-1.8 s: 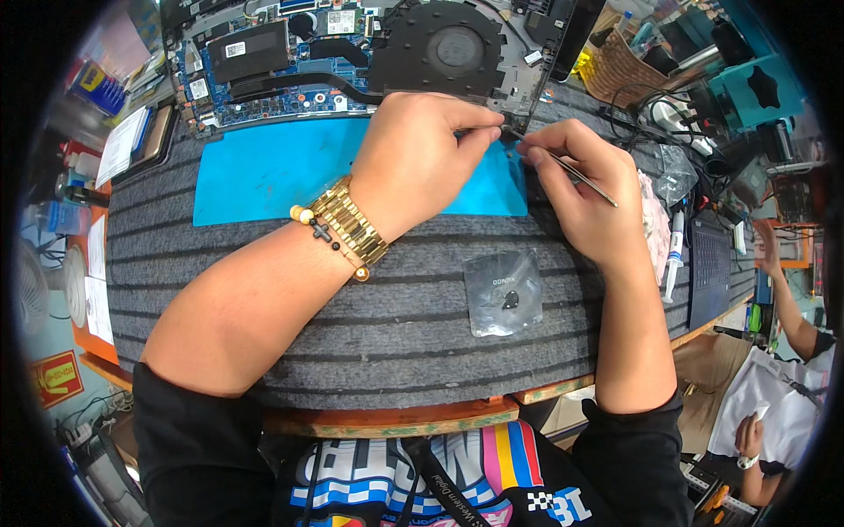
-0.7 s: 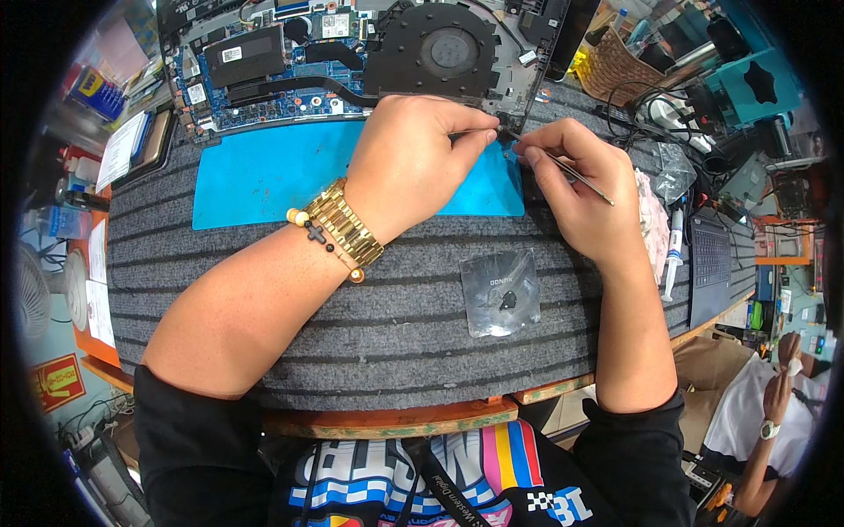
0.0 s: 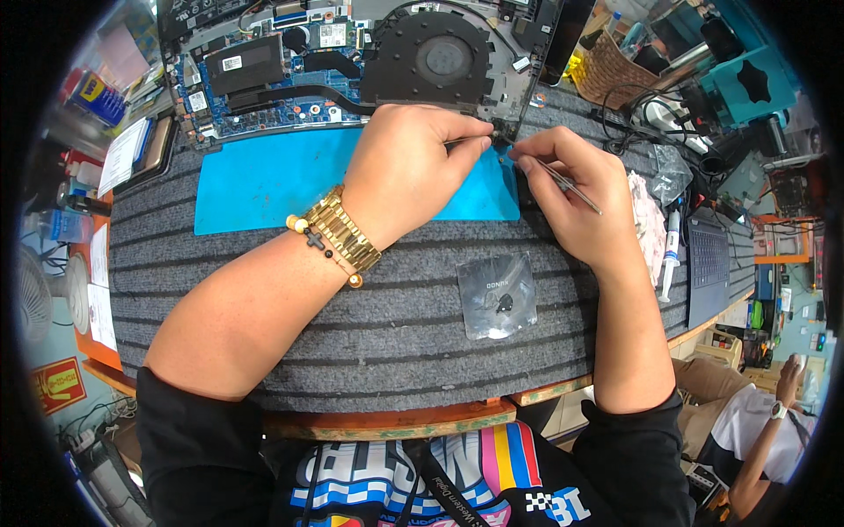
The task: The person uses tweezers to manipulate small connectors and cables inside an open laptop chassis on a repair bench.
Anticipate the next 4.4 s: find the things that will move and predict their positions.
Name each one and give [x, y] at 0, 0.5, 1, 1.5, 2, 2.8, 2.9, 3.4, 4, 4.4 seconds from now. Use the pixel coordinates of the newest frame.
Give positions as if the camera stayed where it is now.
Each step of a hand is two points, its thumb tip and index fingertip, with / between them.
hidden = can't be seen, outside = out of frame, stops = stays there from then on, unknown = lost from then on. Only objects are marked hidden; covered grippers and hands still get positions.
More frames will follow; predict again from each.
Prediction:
long silver tweezers: [553, 174] [556, 176] [578, 183] [574, 329] [547, 352] stops
flat dark metal tool: [456, 141] [456, 140] [452, 121] [472, 114] [472, 111] stops
left hand: [484, 143]/[485, 125] [484, 143]/[485, 124] [483, 134]/[477, 128] [497, 134]/[490, 129] stops
right hand: [526, 164]/[530, 152] [528, 165]/[531, 154] [549, 176]/[548, 164] [560, 325]/[567, 313] [535, 346]/[541, 343] [534, 352]/[537, 348] [534, 355]/[535, 349] [532, 359]/[523, 347] [533, 356]/[526, 342] [536, 361]/[531, 341]

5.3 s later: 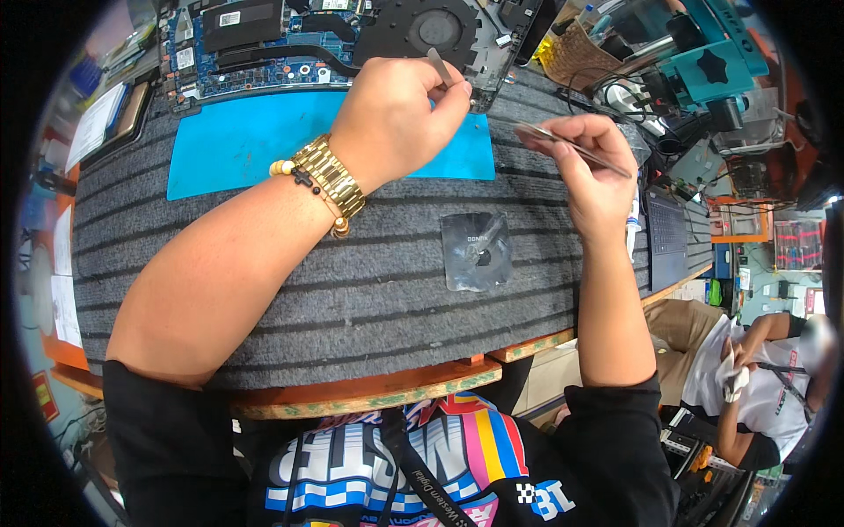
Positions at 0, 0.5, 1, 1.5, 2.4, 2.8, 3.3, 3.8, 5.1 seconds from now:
long silver tweezers: [574, 148] [541, 126] [535, 123] [534, 122] [535, 123] stops
right hand: [554, 145]/[555, 127] [527, 125]/[527, 110] [524, 123]/[521, 109] [522, 124]/[520, 109] [523, 125]/[521, 109] [523, 126]/[522, 109] [518, 128]/[518, 112] stops

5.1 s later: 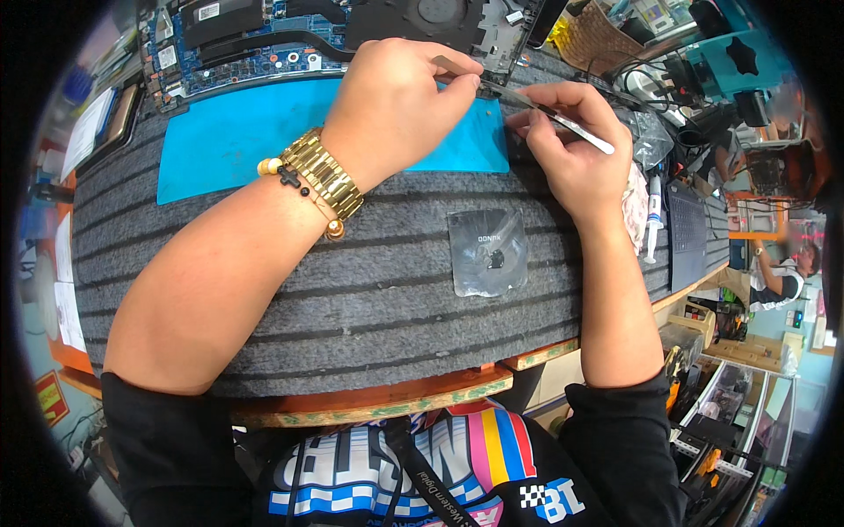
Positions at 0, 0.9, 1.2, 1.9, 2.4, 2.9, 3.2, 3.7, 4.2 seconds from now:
flat dark metal tool: [451, 67] [446, 81] stops
right hand: [530, 112]/[530, 96] [531, 112]/[531, 94] [527, 115]/[529, 102] [516, 115]/[521, 102] stops

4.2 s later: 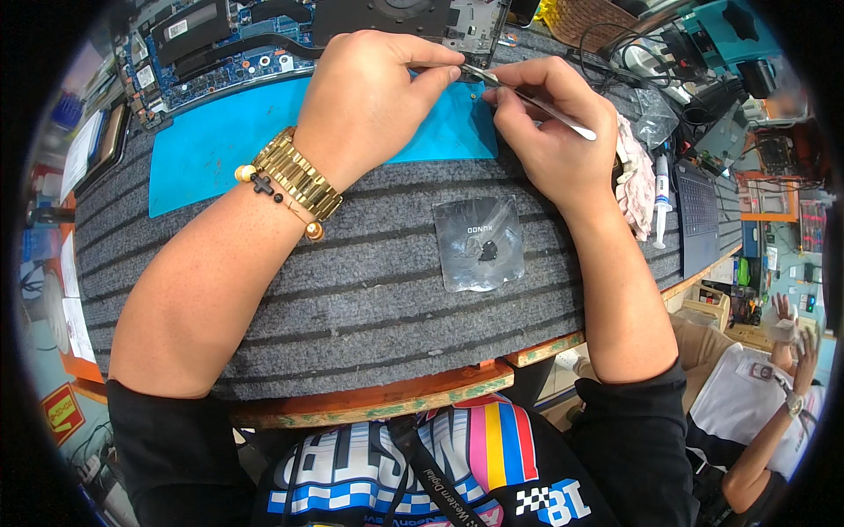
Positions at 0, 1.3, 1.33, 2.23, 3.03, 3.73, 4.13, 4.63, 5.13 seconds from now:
long silver tweezers: [530, 99] [532, 94] [532, 94] [533, 97] [533, 96] [533, 95] [542, 98] [561, 103] [570, 281]
flat dark metal tool: [425, 67] [423, 68] [423, 68] [421, 68] [419, 64] [420, 62] [417, 51] [423, 49] [444, 53]
left hand: [446, 71]/[454, 56] [447, 70]/[452, 55] [447, 70]/[452, 55] [448, 70]/[450, 55] [450, 70]/[449, 60] [449, 69]/[449, 61] [448, 67]/[447, 53] [456, 68]/[455, 63] [471, 71]/[449, 76]
right hand: [498, 93]/[506, 82] [500, 88]/[509, 79] [500, 88]/[510, 80] [510, 90]/[506, 77] [509, 90]/[506, 78] [499, 91]/[510, 81] [506, 88]/[514, 77] [522, 89]/[523, 83] [554, 276]/[551, 264]

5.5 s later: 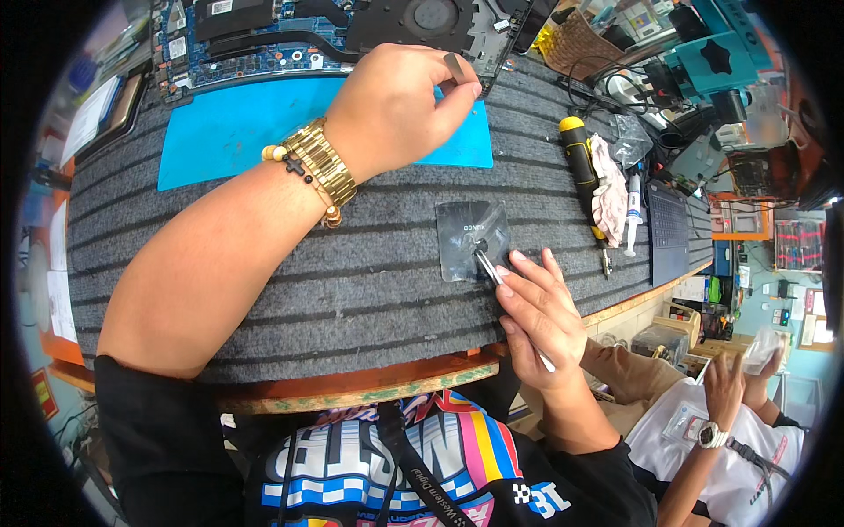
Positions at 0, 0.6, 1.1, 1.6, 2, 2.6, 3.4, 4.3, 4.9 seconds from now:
long silver tweezers: [514, 307] [516, 304] [518, 302] [567, 263] [592, 142] [537, 115] stops
flat dark metal tool: [456, 70] [457, 71] [456, 70] [450, 65] [440, 57] stops
left hand: [476, 89]/[464, 86] [479, 91]/[470, 85] [477, 89]/[468, 83] [475, 86]/[465, 81] [468, 78]/[457, 71] stops

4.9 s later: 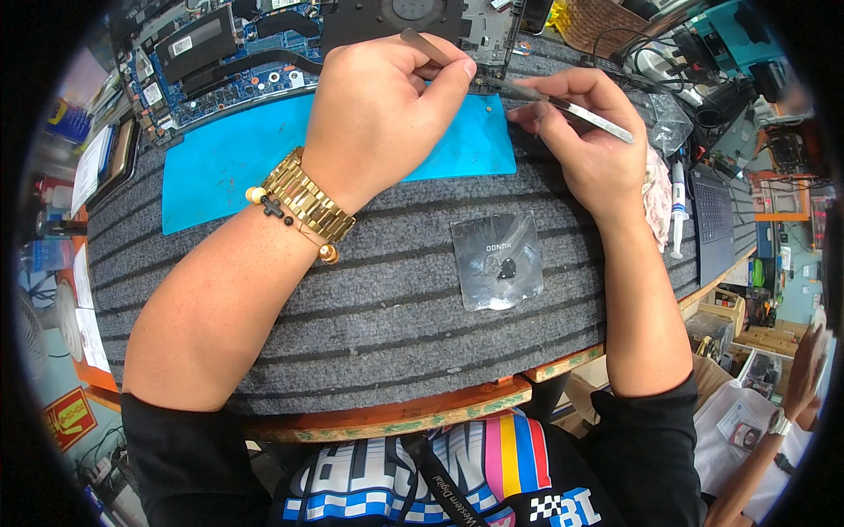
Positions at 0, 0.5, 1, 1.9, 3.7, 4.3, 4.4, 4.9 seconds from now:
flat dark metal tool: [430, 50] [434, 54] [437, 53] [440, 57] [443, 72] [439, 69] [438, 75] [434, 67]
left hand: [470, 68]/[462, 63] [470, 72]/[460, 64] [472, 71]/[462, 63] [472, 71]/[468, 68] [463, 85]/[465, 68] stops

